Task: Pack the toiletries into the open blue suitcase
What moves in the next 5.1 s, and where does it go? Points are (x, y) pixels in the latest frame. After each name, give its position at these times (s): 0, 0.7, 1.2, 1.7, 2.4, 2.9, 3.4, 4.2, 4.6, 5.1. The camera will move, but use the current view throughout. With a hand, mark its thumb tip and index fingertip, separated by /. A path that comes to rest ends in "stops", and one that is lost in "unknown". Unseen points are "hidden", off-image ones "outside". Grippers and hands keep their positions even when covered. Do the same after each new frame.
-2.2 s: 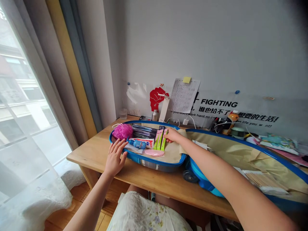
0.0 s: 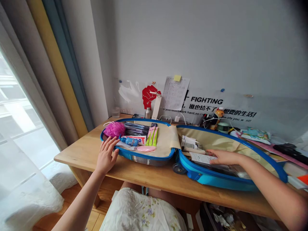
slim beige box: (195, 151) (192, 150) (194, 148) (173, 123) (132, 133) stops
small clear plastic case: (190, 141) (190, 141) (190, 141) (190, 141) (190, 141) (190, 141) (189, 140) (189, 133) (150, 135) (143, 143)
right hand: (212, 161)/(202, 152) (198, 153)/(197, 152) (198, 151)/(195, 147) (178, 123)/(177, 121) (138, 133)/(134, 130) (143, 126)/(140, 125) (187, 141)/(188, 140) (189, 138)/(190, 136) (153, 137)/(154, 136) (148, 146)/(148, 143)

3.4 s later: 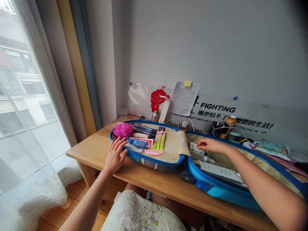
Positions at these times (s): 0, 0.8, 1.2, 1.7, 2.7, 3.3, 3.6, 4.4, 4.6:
small clear plastic case: (198, 148) (199, 140) (158, 139) (151, 147) stops
small white tube with black cap: (193, 147) (193, 147) (193, 147) (193, 147) (196, 148) (195, 148) (186, 132) (138, 131) (138, 131)
right hand: (196, 149)/(198, 148) (199, 146)/(200, 143) (162, 141)/(162, 140) (155, 149)/(155, 147) (198, 151)/(197, 148) (198, 154)/(199, 150) (188, 136)/(187, 134) (139, 133)/(141, 130) (139, 133)/(140, 132)

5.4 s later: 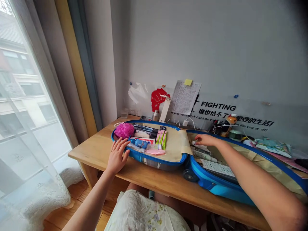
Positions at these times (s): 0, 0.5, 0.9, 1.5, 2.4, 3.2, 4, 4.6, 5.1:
white cosmetic tube: (199, 144) (200, 131) (161, 122) (141, 130) stops
long white printed box: (218, 168) (218, 168) (218, 168) (218, 168) (218, 168) (221, 170) (226, 144) (157, 121) (142, 123)
right hand: (196, 144)/(195, 142) (198, 135)/(198, 132) (165, 125)/(165, 121) (147, 131)/(145, 129) unknown

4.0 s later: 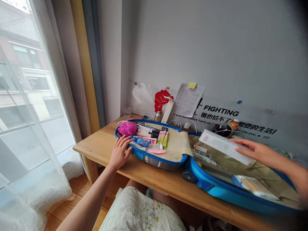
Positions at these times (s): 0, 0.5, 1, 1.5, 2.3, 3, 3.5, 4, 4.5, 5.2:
long white printed box: (226, 147) (160, 121) (145, 123) stops
black spray bottle: hidden hidden hidden hidden (230, 181) (234, 166) (145, 140) (144, 141) (144, 145) (144, 145)
left hand: (131, 146)/(133, 140) (131, 146)/(133, 140) (130, 146)/(133, 140) (131, 146)/(133, 140) (131, 146)/(133, 140) (131, 146)/(133, 140) (131, 147)/(128, 134) (141, 142)/(143, 136) (136, 145)/(139, 138) (136, 145)/(139, 138)
right hand: (232, 147)/(226, 141) (167, 127)/(165, 120) (153, 127)/(149, 122) (152, 124)/(150, 121) (232, 190)/(221, 181) (236, 167)/(234, 158) (151, 147)/(148, 136) (139, 148)/(142, 130) (201, 149)/(199, 148) (206, 162)/(207, 160)

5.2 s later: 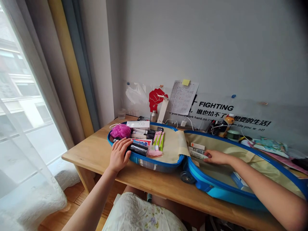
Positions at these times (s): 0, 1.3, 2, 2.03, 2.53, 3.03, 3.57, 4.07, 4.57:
white cylindrical bottle: (200, 156) (194, 130) (137, 137) stops
silver-grey tube: (197, 151) (197, 151) hidden hidden hidden hidden (199, 154) (201, 148) (154, 127)
right hand: (204, 160)/(205, 158) (201, 133)/(200, 138) (142, 141)/(141, 136) (143, 141)/(141, 136) (147, 145)/(144, 136) (148, 138)/(147, 130) (204, 156)/(203, 152) (206, 151)/(207, 150) (160, 130)/(161, 127)

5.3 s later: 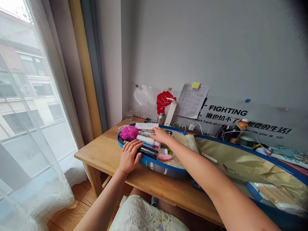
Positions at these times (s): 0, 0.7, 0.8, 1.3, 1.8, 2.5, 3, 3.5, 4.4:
small pink and white box: (209, 158) (209, 158) (209, 158) (210, 157) (213, 146) (165, 152) stops
small metal tweezers: (230, 170) (230, 170) (230, 170) (230, 170) (230, 170) hidden hidden (232, 170) (223, 156)
right hand: (150, 135)/(151, 130) (182, 127)/(181, 129) (203, 143)/(206, 145) (211, 161)/(208, 160) (212, 148)/(210, 147) (168, 153)/(163, 150) (190, 137)/(186, 136) (227, 165)/(233, 165) (216, 154)/(220, 156)

